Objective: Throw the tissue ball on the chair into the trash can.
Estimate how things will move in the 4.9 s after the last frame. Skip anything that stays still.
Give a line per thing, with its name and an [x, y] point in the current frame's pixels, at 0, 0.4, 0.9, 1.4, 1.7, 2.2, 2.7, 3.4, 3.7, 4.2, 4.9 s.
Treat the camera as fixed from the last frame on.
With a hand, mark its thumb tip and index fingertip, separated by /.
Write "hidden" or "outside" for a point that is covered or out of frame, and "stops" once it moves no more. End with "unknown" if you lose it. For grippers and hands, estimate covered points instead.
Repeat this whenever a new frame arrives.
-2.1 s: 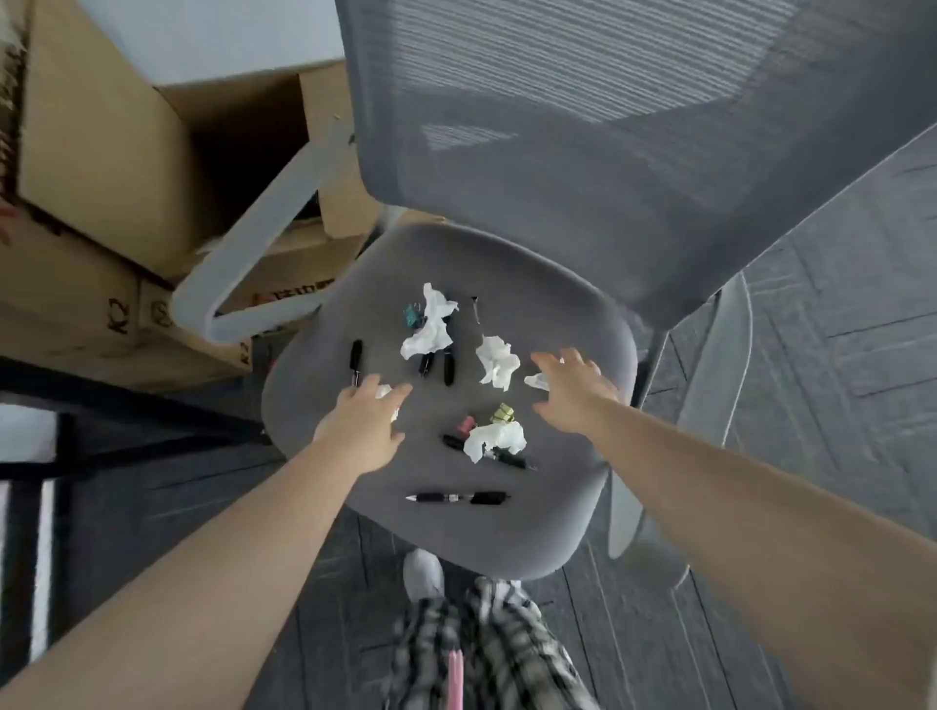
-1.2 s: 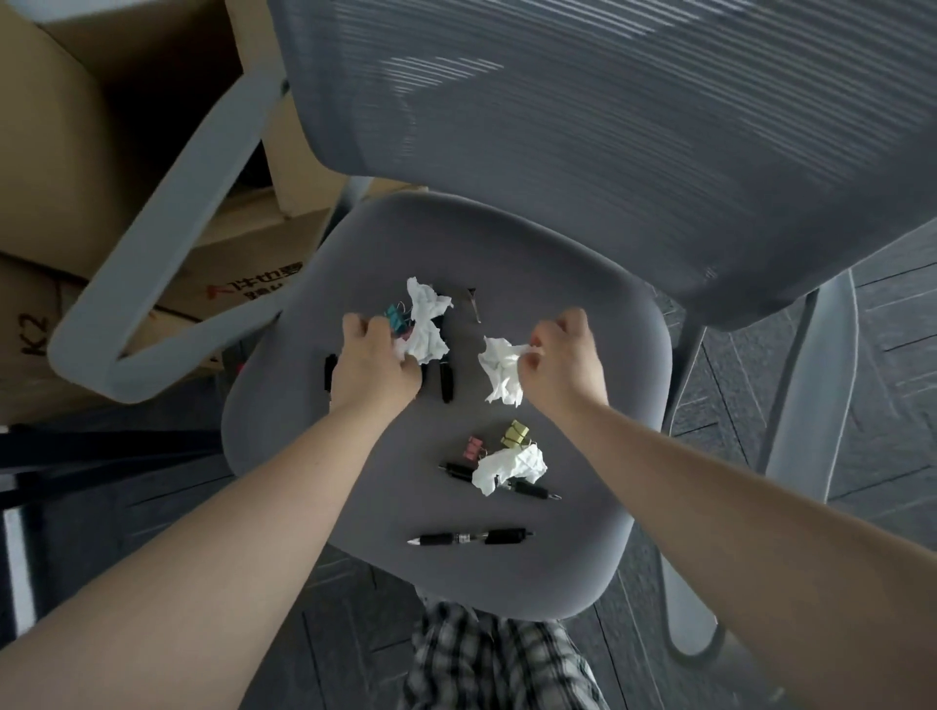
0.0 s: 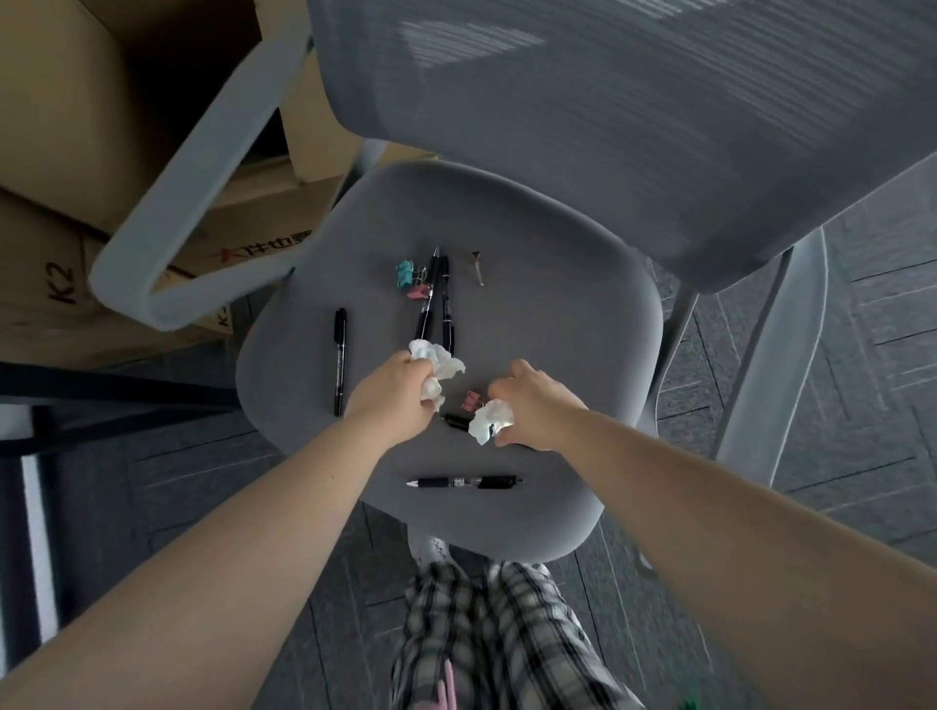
crumpled white tissues: [435, 366] [425, 392] [337, 456] outside outside outside outside outside outside outside outside
crumpled white tissues: [490, 420] [492, 425] [437, 434] outside outside outside outside outside outside outside outside
left hand: [434, 390]/[416, 389] [424, 420]/[411, 421] [337, 500]/[326, 496] outside outside outside outside outside outside outside outside
right hand: [499, 440]/[499, 404] [514, 418]/[506, 407] [450, 438]/[443, 423] outside outside outside outside outside outside outside outside

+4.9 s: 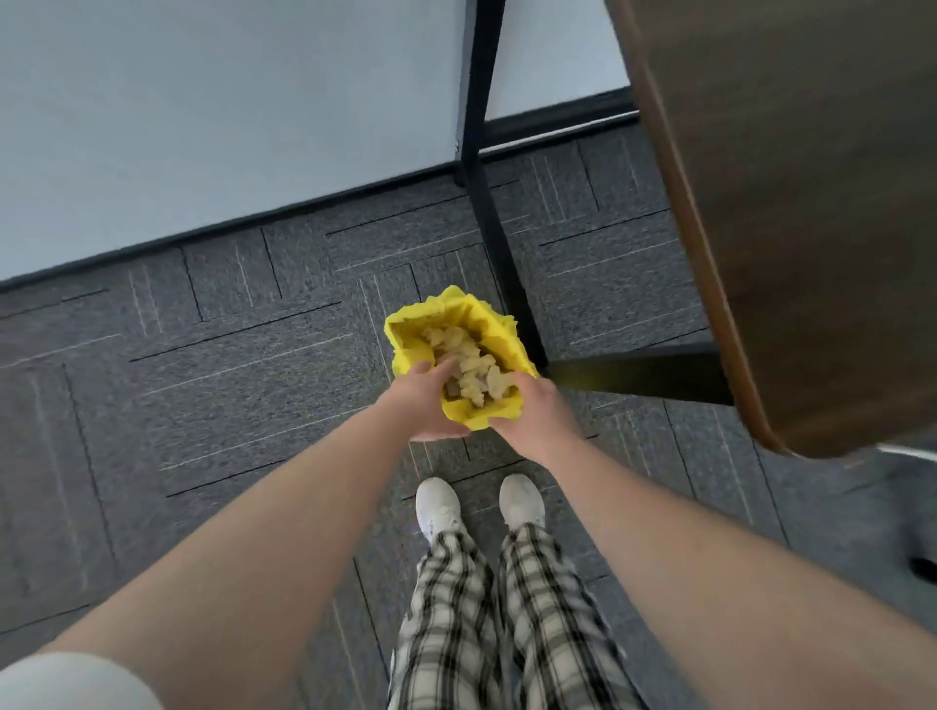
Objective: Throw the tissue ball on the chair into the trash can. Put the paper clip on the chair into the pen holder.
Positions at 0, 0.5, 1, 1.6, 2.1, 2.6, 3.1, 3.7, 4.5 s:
left hand: [472, 431]/[454, 351] [614, 561]/[621, 452] outside outside outside outside outside outside outside
right hand: [488, 415]/[508, 374] [653, 530]/[679, 470] outside outside outside outside outside outside outside

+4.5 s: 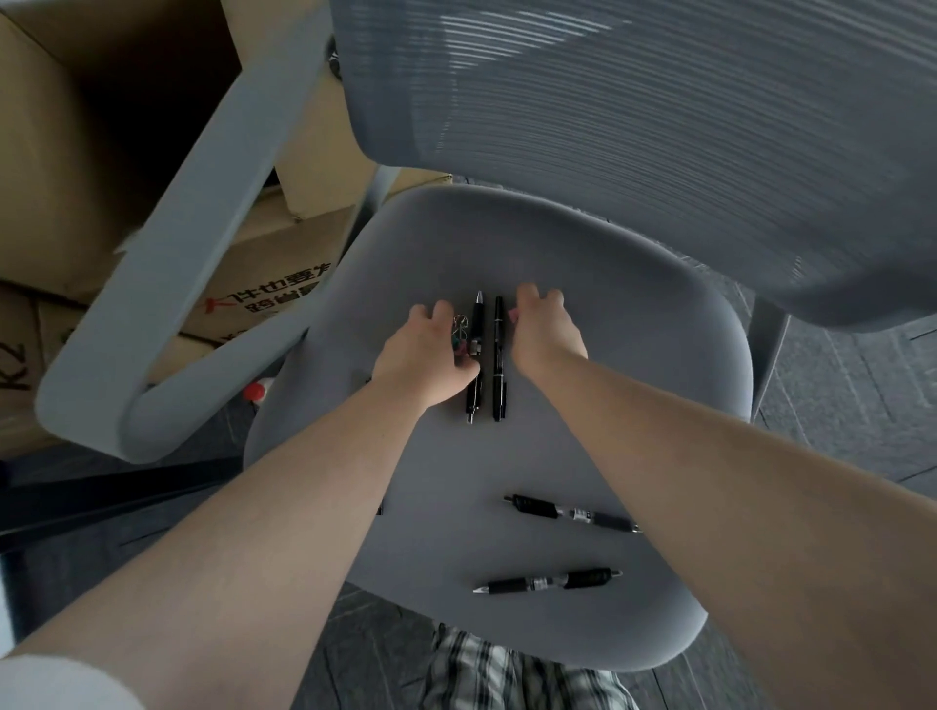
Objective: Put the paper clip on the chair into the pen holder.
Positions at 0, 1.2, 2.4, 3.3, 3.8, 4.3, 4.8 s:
teal and pink binder clips: [460, 332] [375, 431] hidden hidden hidden hidden hidden
yellow and mixed-color binder clips: [512, 315] [500, 379] hidden hidden hidden hidden hidden
left hand: [466, 352]/[444, 327] [394, 462]/[365, 429] unknown
right hand: [535, 332]/[525, 309] [519, 384]/[508, 378] unknown

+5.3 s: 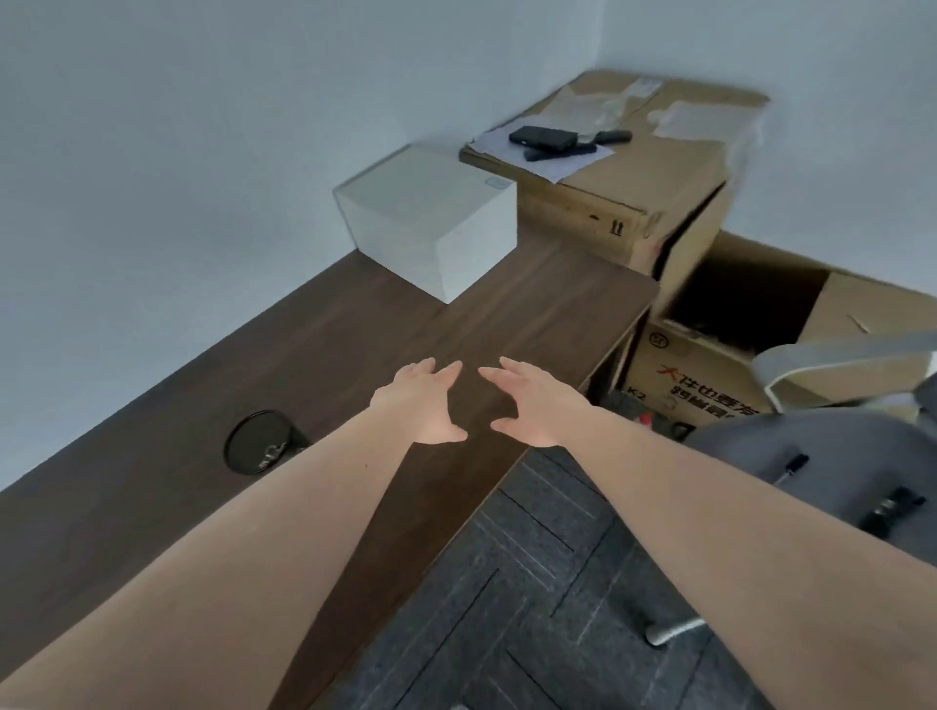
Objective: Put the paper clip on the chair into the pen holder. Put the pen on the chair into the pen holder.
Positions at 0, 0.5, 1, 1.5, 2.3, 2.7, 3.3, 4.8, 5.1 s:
bunch of three black pens: [890, 512] [890, 512] [890, 512] [890, 512] [895, 516] [892, 512] [881, 493] [198, 377] [208, 381]
pair of black click pens: hidden [831, 627] [831, 627] [831, 627] [898, 617] outside outside [270, 378] [235, 380]
left hand: [466, 432]/[457, 356] [783, 499]/[781, 428] [840, 509]/[837, 478] [789, 491]/[791, 467] [908, 527]/[872, 498] [899, 533]/[888, 499] [883, 500]/[874, 487] [211, 377]/[207, 385] [216, 383]/[213, 387]
right hand: [491, 419]/[481, 360] [826, 513]/[831, 456] [864, 632]/[882, 601] [896, 630]/[888, 602] [883, 612]/[872, 602] [936, 619]/[935, 612] outside [276, 383]/[271, 379] [243, 383]/[237, 379]

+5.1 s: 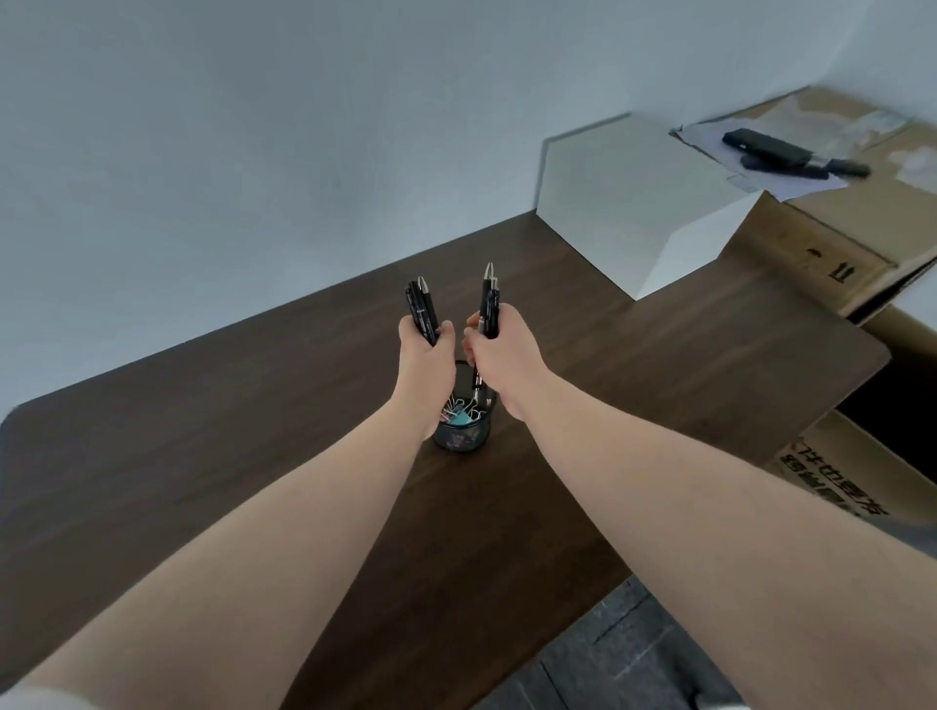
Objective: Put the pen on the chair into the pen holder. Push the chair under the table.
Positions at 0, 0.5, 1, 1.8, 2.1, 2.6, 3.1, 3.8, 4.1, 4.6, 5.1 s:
bunch of three black pens: [423, 313] [440, 336] [462, 361] stops
pair of black click pens: [488, 325] [482, 337] [464, 387] stops
left hand: [446, 320]/[440, 322] [456, 344]/[447, 340] [468, 358]/[446, 315] [906, 582]/[854, 488] outside outside outside outside outside outside outside
right hand: [471, 328]/[469, 322] [469, 346]/[467, 339] [476, 363]/[487, 324] outside outside outside outside outside outside unknown

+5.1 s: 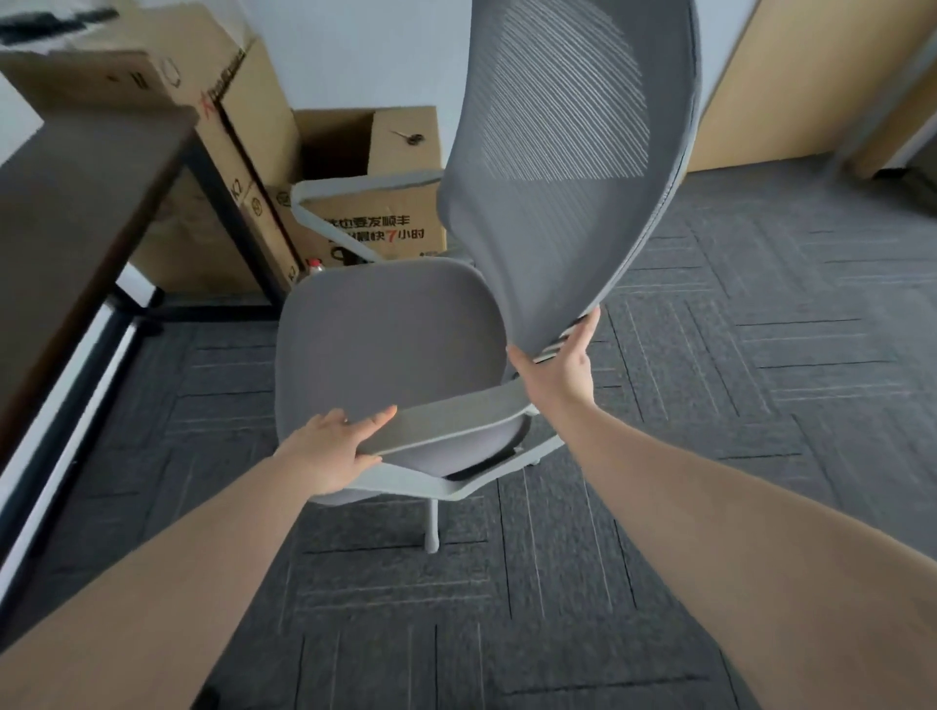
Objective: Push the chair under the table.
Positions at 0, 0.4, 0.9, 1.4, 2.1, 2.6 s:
gray mesh office chair: [395, 362] [366, 412] [273, 480] [202, 506] [146, 504] [140, 506]
left hand: [382, 450]/[394, 398] [324, 523]/[342, 463] [157, 648]/[197, 574] [24, 684]/[79, 602] outside/[24, 615] [1, 708]/[39, 615]
right hand: [514, 343]/[600, 302] [477, 433]/[575, 379] [379, 568]/[450, 491] [260, 617]/[336, 542] [178, 607]/[262, 534] [190, 618]/[258, 520]

